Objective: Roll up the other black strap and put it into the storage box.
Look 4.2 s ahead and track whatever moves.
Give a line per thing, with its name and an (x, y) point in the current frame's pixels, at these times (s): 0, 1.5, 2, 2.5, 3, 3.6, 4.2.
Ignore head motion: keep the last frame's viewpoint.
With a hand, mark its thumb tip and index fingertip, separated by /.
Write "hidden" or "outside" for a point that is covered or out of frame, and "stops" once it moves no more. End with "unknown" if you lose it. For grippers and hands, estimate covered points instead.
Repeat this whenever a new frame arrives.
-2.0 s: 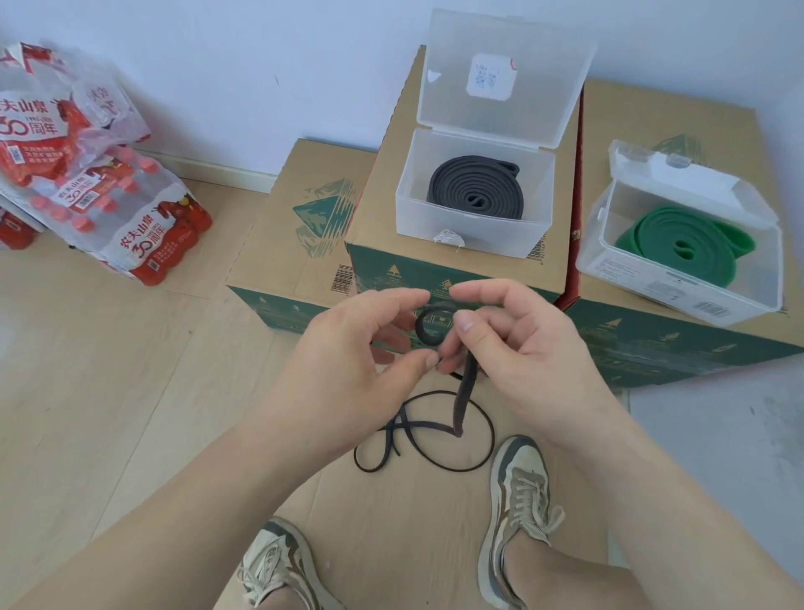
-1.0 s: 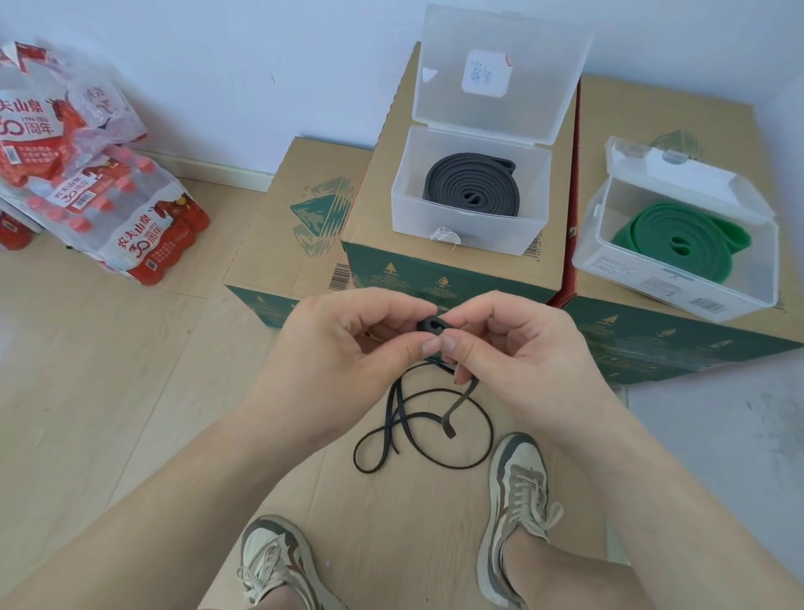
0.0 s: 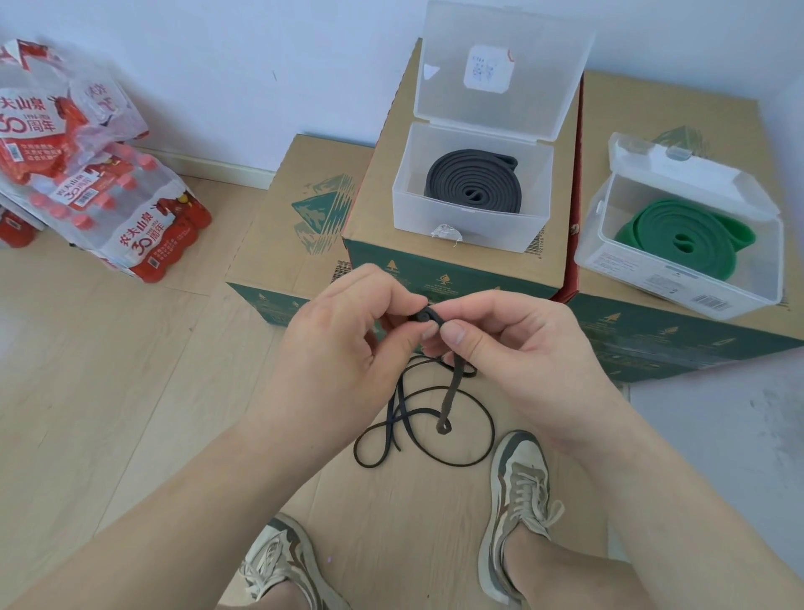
thin black strap: (428, 316) (440, 318) (426, 301) (437, 314) (436, 320) (425, 326) (500, 278)
left hand: (419, 321)/(413, 315) (424, 326)/(426, 307) (410, 311)/(412, 286) (430, 329)/(422, 333) (434, 334)/(438, 317) (426, 334)/(436, 302) (492, 290)/(498, 271)
right hand: (448, 331)/(436, 317) (452, 317)/(439, 301) (454, 313)/(442, 301) (452, 317)/(436, 300) (447, 325)/(459, 306) (455, 326)/(425, 322) (514, 288)/(507, 271)

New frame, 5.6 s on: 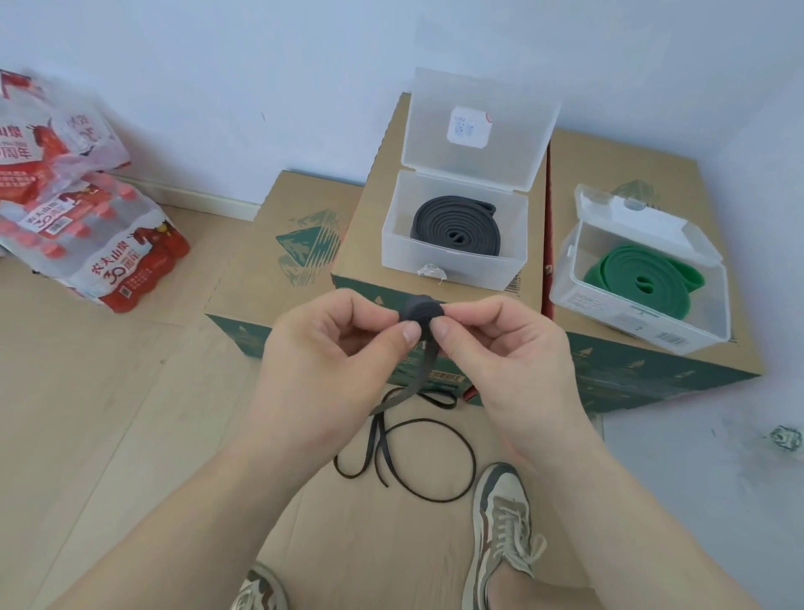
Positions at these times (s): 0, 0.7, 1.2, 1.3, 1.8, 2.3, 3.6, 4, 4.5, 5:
thin black strap: (422, 314) (385, 314) (394, 312) (395, 315) (393, 322) (397, 311) (402, 324) (413, 339) (431, 333) (420, 315)
left hand: (412, 331)/(402, 332) (388, 334)/(362, 315) (399, 337)/(372, 308) (399, 338)/(372, 315) (384, 336)/(378, 315) (391, 327)/(374, 319) (393, 327)/(385, 312) (408, 350)/(421, 312) (419, 330)/(411, 320) (408, 325)/(401, 311)
right hand: (438, 332)/(447, 321) (402, 350)/(417, 331) (420, 335)/(425, 318) (420, 334)/(426, 321) (419, 339)/(425, 323) (421, 341)/(426, 322) (422, 339)/(431, 323) (434, 337)/(428, 321) (452, 330)/(451, 317) (446, 332)/(449, 311)

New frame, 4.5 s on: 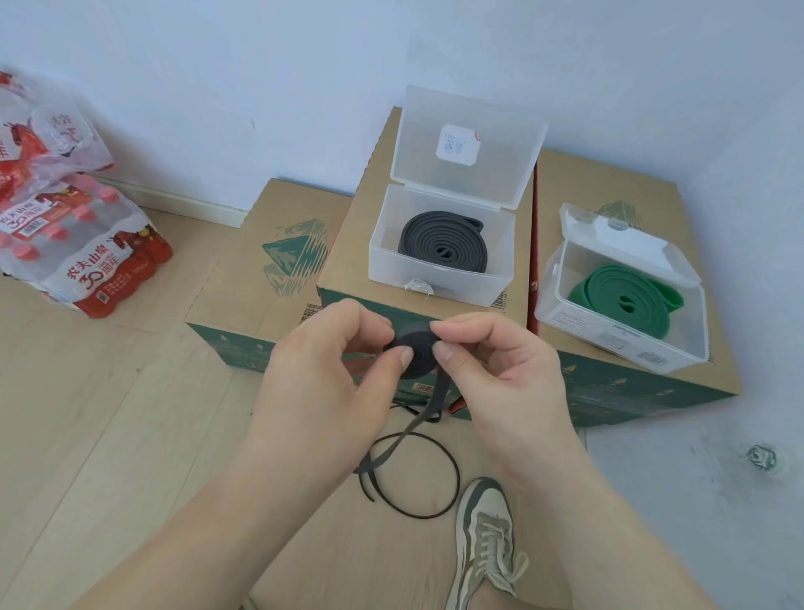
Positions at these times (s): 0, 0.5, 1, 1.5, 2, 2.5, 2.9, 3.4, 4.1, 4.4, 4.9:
thin black strap: (416, 351) (404, 333) (397, 335) (396, 370) (396, 366) (395, 355) (393, 373) (399, 377) (400, 375) (399, 364) (400, 351)
left hand: (403, 347)/(396, 338) (392, 343)/(386, 329) (379, 347)/(378, 320) (390, 372)/(406, 335) (387, 373)/(397, 330) (379, 355)/(388, 326) (385, 359)/(403, 338) (390, 375)/(408, 329) (385, 357)/(401, 326) (375, 363)/(392, 326) (372, 344)/(382, 308)
right hand: (436, 348)/(435, 335) (431, 350)/(434, 329) (425, 354)/(430, 336) (425, 365)/(413, 357) (425, 360)/(414, 357) (424, 357)/(424, 344) (416, 364)/(411, 348) (430, 361)/(404, 357) (419, 362)/(413, 334) (427, 355)/(424, 341) (427, 350)/(428, 321)

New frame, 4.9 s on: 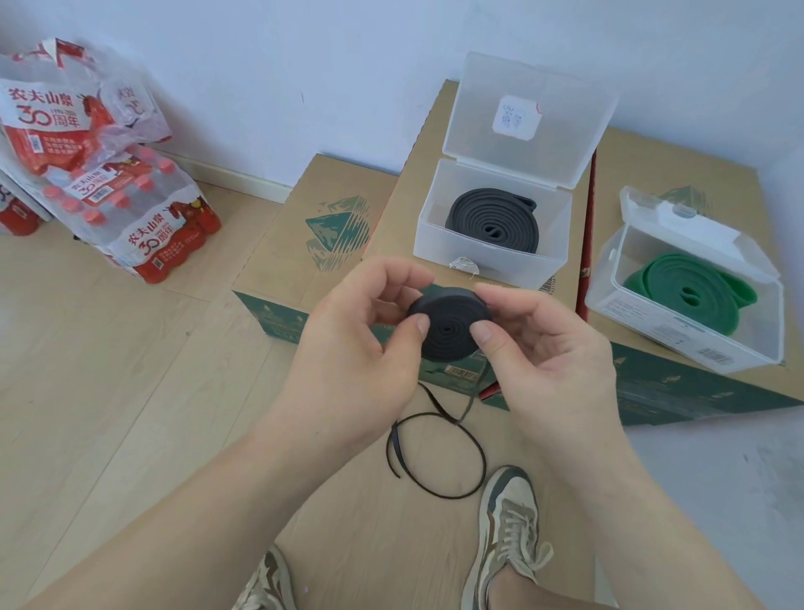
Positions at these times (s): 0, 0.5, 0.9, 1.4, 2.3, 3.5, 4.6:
thin black strap: (448, 326) (448, 331) (447, 347) (448, 340) (443, 320) (441, 344) (445, 350)
left hand: (420, 317)/(434, 280) (423, 322)/(444, 298) (430, 342)/(453, 309) (426, 334)/(443, 306) (425, 316)/(439, 281) (425, 326)/(446, 304) (429, 335)/(446, 302)
right hand: (474, 327)/(479, 297) (466, 332)/(481, 300) (474, 338)/(461, 323) (482, 333)/(467, 310) (484, 329)/(486, 298) (472, 331)/(475, 299) (476, 342)/(464, 326)

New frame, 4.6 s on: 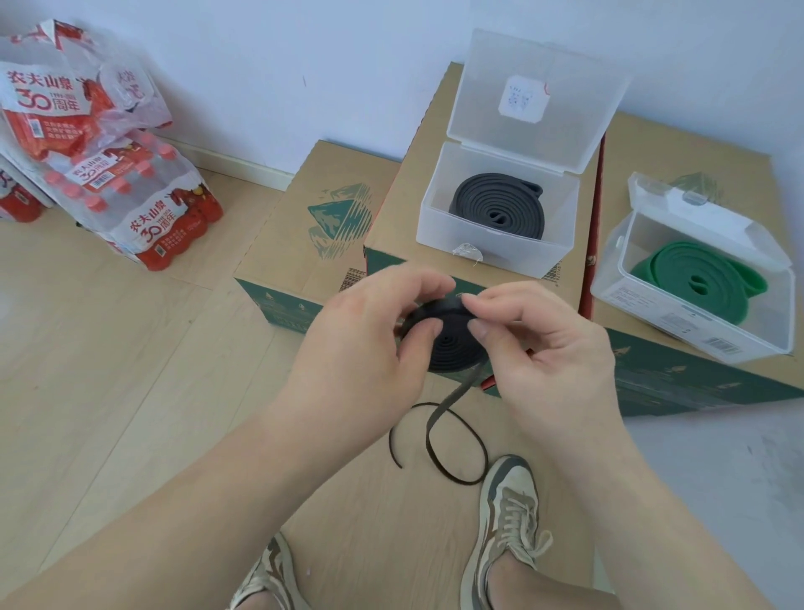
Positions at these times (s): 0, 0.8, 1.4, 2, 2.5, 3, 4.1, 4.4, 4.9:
thin black strap: (447, 336) (446, 340) (449, 350) (446, 341) (449, 354) (450, 344) (444, 345) (441, 323) (443, 335)
left hand: (431, 320)/(449, 286) (428, 330)/(455, 297) (439, 330)/(454, 300) (433, 328)/(455, 291) (439, 339)/(457, 295) (438, 334)/(454, 306) (428, 327)/(439, 296) (418, 306)/(430, 271) (424, 312)/(446, 275)
right hand: (479, 328)/(467, 311) (465, 331)/(462, 313) (467, 326)/(471, 303) (473, 333)/(466, 313) (468, 336)/(458, 312) (477, 330)/(463, 315) (484, 330)/(464, 305) (474, 322)/(488, 288) (472, 326)/(477, 293)

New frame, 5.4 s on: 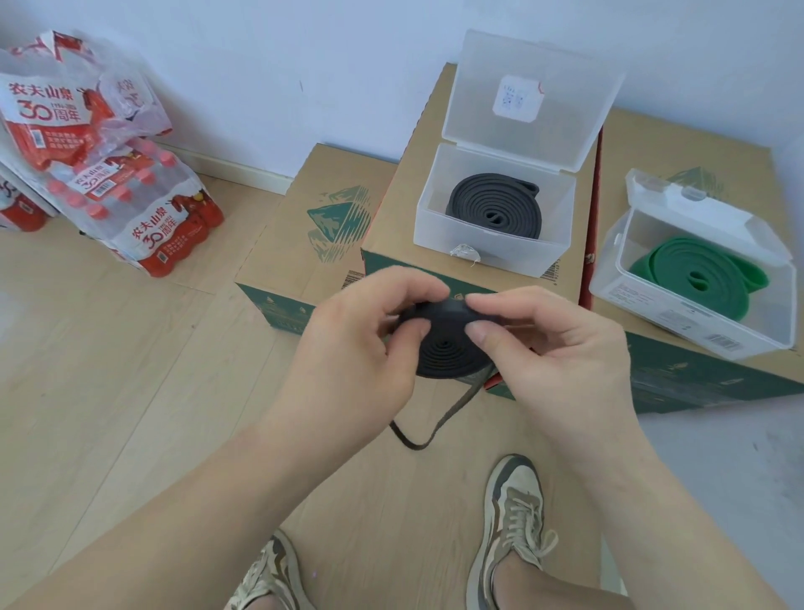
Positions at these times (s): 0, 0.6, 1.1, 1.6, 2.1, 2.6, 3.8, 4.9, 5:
thin black strap: (446, 340) (447, 339) (448, 345) (449, 344) (442, 335) (445, 331) (441, 337) (444, 323) (451, 339)
left hand: (412, 319)/(444, 292) (407, 310)/(439, 295) (413, 325)/(445, 300) (428, 329)/(448, 297) (433, 335)/(440, 296) (418, 316)/(421, 281) (412, 316)/(426, 275) (406, 308)/(422, 272) (423, 320)/(424, 287)
right hand: (475, 329)/(473, 303) (479, 324)/(483, 297) (475, 328)/(475, 309) (492, 326)/(465, 305) (480, 330)/(462, 297) (490, 322)/(482, 303) (491, 322)/(470, 301) (491, 313)/(492, 281) (493, 317)/(483, 292)

